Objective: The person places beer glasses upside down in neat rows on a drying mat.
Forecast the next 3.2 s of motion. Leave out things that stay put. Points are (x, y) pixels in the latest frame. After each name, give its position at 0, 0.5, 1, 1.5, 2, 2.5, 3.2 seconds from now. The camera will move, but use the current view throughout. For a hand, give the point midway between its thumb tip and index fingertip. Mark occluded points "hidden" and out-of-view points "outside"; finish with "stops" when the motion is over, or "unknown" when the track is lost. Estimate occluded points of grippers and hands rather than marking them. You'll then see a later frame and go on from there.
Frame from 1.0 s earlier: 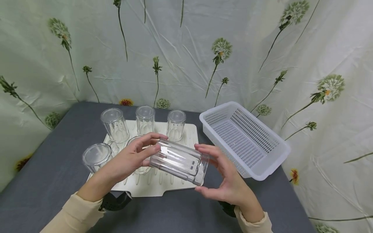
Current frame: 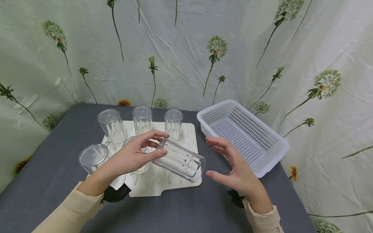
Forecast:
clear beer glass: (180, 161) (178, 157) (175, 154) stops
left hand: (166, 146) (169, 146) (172, 146) (174, 148) (174, 151) (175, 152) (177, 153)
right hand: (207, 159) (217, 153) (226, 147) (234, 143) (238, 142) (243, 143) (245, 143)

